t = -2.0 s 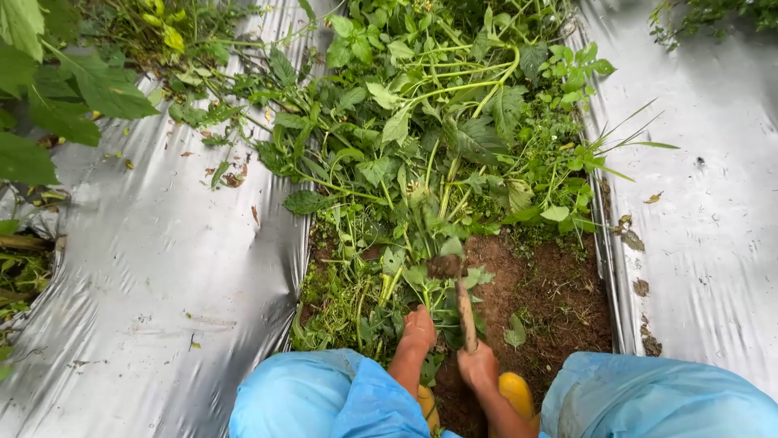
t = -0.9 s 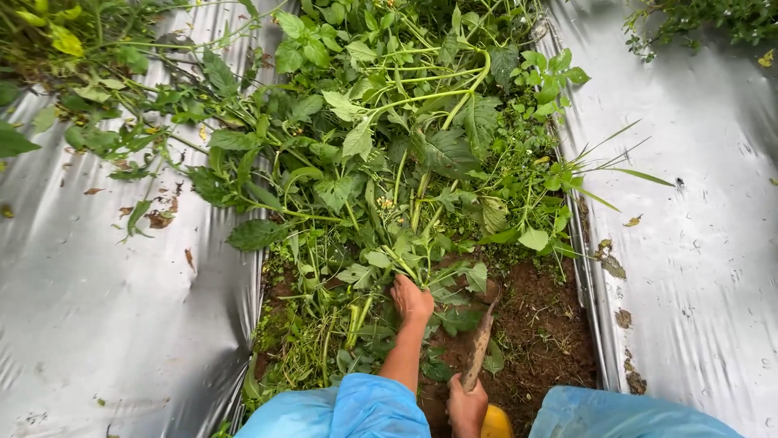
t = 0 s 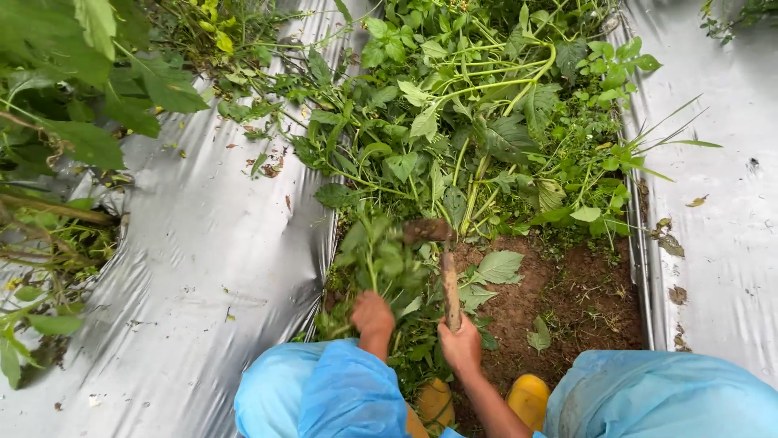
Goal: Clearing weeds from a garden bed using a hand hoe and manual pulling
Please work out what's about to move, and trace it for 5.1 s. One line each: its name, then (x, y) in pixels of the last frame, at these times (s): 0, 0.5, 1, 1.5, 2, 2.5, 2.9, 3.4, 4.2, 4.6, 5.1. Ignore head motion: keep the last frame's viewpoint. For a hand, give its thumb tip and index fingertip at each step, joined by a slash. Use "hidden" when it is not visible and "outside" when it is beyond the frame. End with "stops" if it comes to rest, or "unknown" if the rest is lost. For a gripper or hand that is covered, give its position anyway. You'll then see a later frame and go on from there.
hand hoe with wooden handle: (449, 270) (422, 288) (489, 279) (495, 290) (497, 293) (537, 291) (534, 298) (493, 299) (484, 302) (481, 308) (525, 313)
branching leafy weed stalk: (407, 173) (407, 173) (407, 173) (407, 173) (419, 175) (503, 135) (485, 210) (469, 229) (470, 230) (463, 224) (470, 221)
left hand: (378, 311)/(373, 305) (401, 303)/(386, 292) (420, 276)/(401, 238) (445, 240)/(426, 234) (455, 232)/(443, 227) (481, 250)/(485, 240) (461, 306)/(456, 312) (460, 317)/(452, 323) (457, 304)/(451, 317) (454, 282)/(452, 296) (482, 263)/(443, 245)
right hand: (440, 327)/(442, 320) (431, 347)/(433, 336) (461, 323)/(461, 321) (469, 325)/(469, 329) (471, 333)/(472, 335) (494, 330)/(494, 330) (499, 344)/(498, 342) (486, 349)/(488, 343) (481, 352)/(483, 354) (477, 357)/(477, 352) (496, 351)/(495, 360)

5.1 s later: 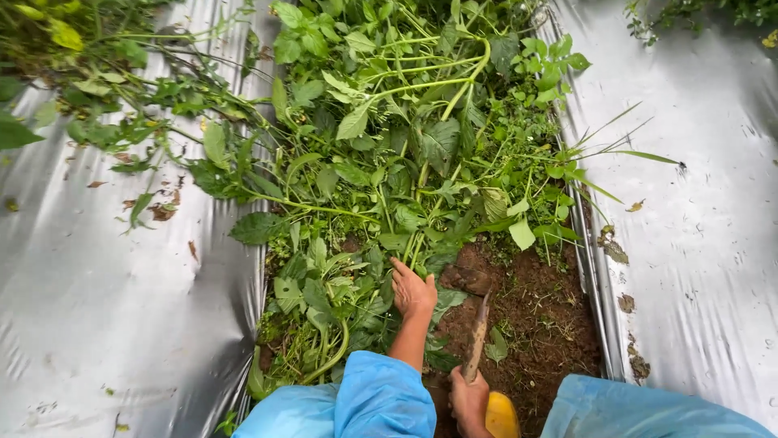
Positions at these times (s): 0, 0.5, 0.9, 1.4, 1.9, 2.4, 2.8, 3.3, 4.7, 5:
hand hoe with wooden handle: (480, 324) (478, 326) (459, 311) (411, 305) (385, 334) (426, 317) (447, 311) (458, 310) (480, 303) (490, 295)
branching leafy weed stalk: (416, 231) (415, 228) (376, 222) (343, 265) (335, 271) (321, 295) stops
bunch of long thick-stemmed weeds: (438, 134) (438, 134) (438, 134) (438, 134) (438, 134) (438, 134) (438, 134) (438, 134) (431, 176) (431, 176)
left hand: (432, 275)/(389, 259) (416, 280)/(403, 267) (380, 285)/(345, 248) (359, 347)/(320, 313) (360, 303)/(343, 290) (370, 271)/(364, 264) (393, 252)/(388, 246) (415, 234)/(406, 226) (407, 287)/(395, 285) (413, 287)/(393, 283)
right hand: (456, 369)/(455, 378) (454, 368)/(454, 374) (440, 360)/(439, 365) (401, 365)/(401, 361) (390, 397)/(395, 395) (403, 367)/(405, 366) (425, 355)/(425, 360) (432, 363)/(433, 360) (458, 355)/(468, 349) (463, 342)/(465, 337)

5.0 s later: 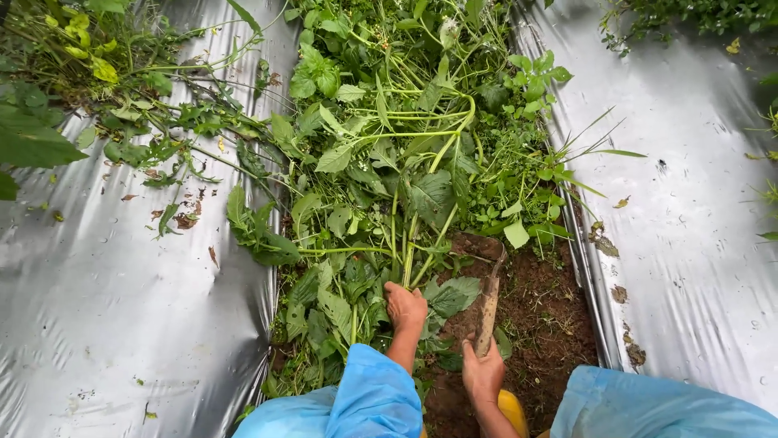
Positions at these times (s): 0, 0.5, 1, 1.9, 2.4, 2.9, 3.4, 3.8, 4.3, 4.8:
hand hoe with wooden handle: (491, 296) (509, 298) (514, 296) (460, 280) (459, 283) (450, 296) (482, 273) (460, 295) (492, 250) (442, 291)
bunch of long thick-stemmed weeds: (429, 185) (429, 171) (434, 161) (434, 173) (425, 195) (419, 200) (425, 204) (427, 202) (427, 203) (429, 223)
left hand: (416, 292)/(398, 288) (423, 263)/(402, 270) (444, 267)/(448, 271) (426, 305)/(425, 325) (417, 298)/(422, 325) (420, 302)/(423, 332) (420, 303)/(418, 327) stops
right hand: (467, 343)/(469, 338) (476, 344)/(478, 340) (476, 341)/(479, 339) (457, 336)/(462, 326) (457, 332)/(460, 319) (457, 350)/(454, 345) (463, 324)/(462, 326) (458, 348)/(462, 350) (465, 300)/(464, 298) (456, 343)/(455, 339)

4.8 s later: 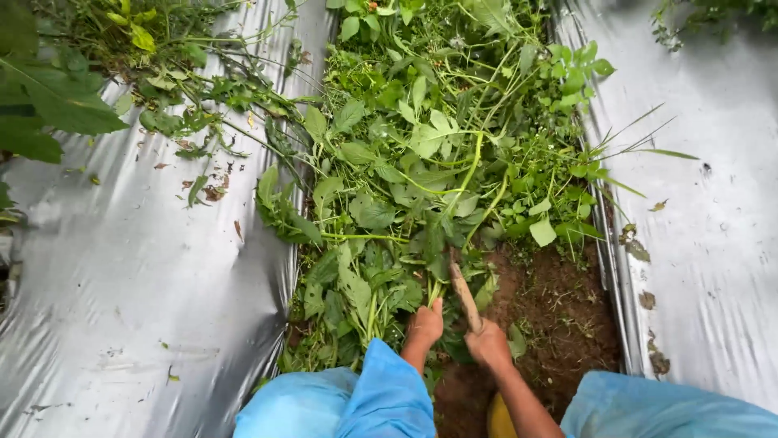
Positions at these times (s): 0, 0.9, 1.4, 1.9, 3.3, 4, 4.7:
hand hoe with wooden handle: (459, 282) (488, 295) (474, 296) (463, 291) (508, 308) (508, 303) (476, 270)
bunch of long thick-stemmed weeds: (450, 213) (442, 246) (422, 244) (368, 266) (346, 280) stops
leafy weed with bent stem: hidden (464, 176) (464, 176) (464, 176) (455, 174) (439, 184) (433, 228)
left hand: (438, 297)/(432, 318) (424, 286)/(445, 315) (419, 284)/(406, 292) (348, 315)/(324, 288) (453, 239)/(432, 233) (434, 261)/(423, 258) (439, 310)/(439, 311)
right hand: (470, 335)/(468, 331) (476, 350)/(480, 338) (466, 347)/(469, 341) (452, 346)/(454, 339) (469, 346)/(469, 344) (473, 342)/(476, 338) (464, 320)/(464, 316)

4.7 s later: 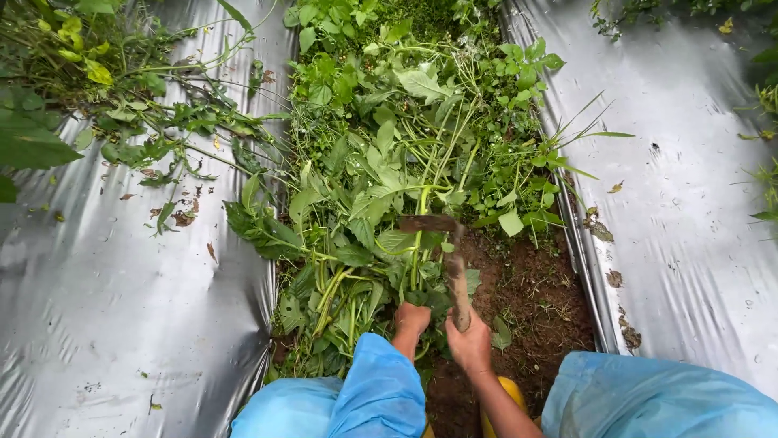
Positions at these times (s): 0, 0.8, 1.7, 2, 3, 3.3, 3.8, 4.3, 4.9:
hand hoe with wooden handle: (455, 268) (456, 269) (456, 278) (507, 239) (522, 254) (466, 297) (478, 249) (445, 292) (484, 281)
leafy weed with bent stem: (411, 231) (415, 258) (422, 260) (425, 265) (421, 263) (420, 262) (420, 266) (418, 269) (407, 254)
left hand: (425, 310)/(425, 312) (431, 311)/(413, 314) (433, 324)/(411, 316) (433, 327)/(411, 318) (425, 336)/(413, 318) (420, 334)/(404, 307) (427, 337)/(413, 315) (425, 341)/(412, 316) (414, 308)/(391, 291)
right hand: (447, 318)/(448, 314) (454, 324)/(473, 305) (460, 329)/(461, 322) (473, 291)/(476, 289) (477, 290)/(478, 288) (464, 343)/(472, 345) (460, 294)/(462, 299) (457, 345)/(457, 342) (464, 333)/(463, 330)

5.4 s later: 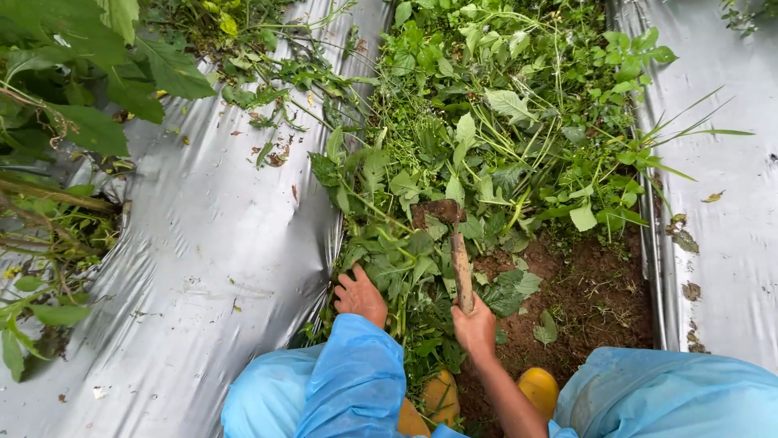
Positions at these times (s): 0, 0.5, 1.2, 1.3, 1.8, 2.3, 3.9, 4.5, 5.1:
hand hoe with wooden handle: (458, 252) (440, 271) (553, 294) (547, 294) (544, 306) (543, 301) (521, 281) (509, 282) (536, 262)
leafy weed with bent stem: (395, 255) (390, 254) (379, 258) stops
bunch of thin flowering weed stems: (523, 170) (523, 170) (523, 170) (523, 170) (511, 176) (504, 157) (472, 217) (467, 222) (468, 230)
left hand: (371, 300)/(355, 269) (408, 291)/(364, 259) (494, 227)/(438, 222) (500, 221)/(445, 218) (512, 236)/(481, 228) (488, 215)/(479, 218) (466, 306)/(445, 300) (451, 295)/(458, 294) (467, 314)/(461, 316)
right hand: (454, 309)/(461, 295) (445, 326)/(443, 319) (509, 322)/(510, 321) (506, 326)/(506, 323) (501, 335)/(502, 332) (501, 331)/(502, 327) (500, 322)/(502, 320) (496, 337)/(492, 340) (510, 303)/(508, 310)

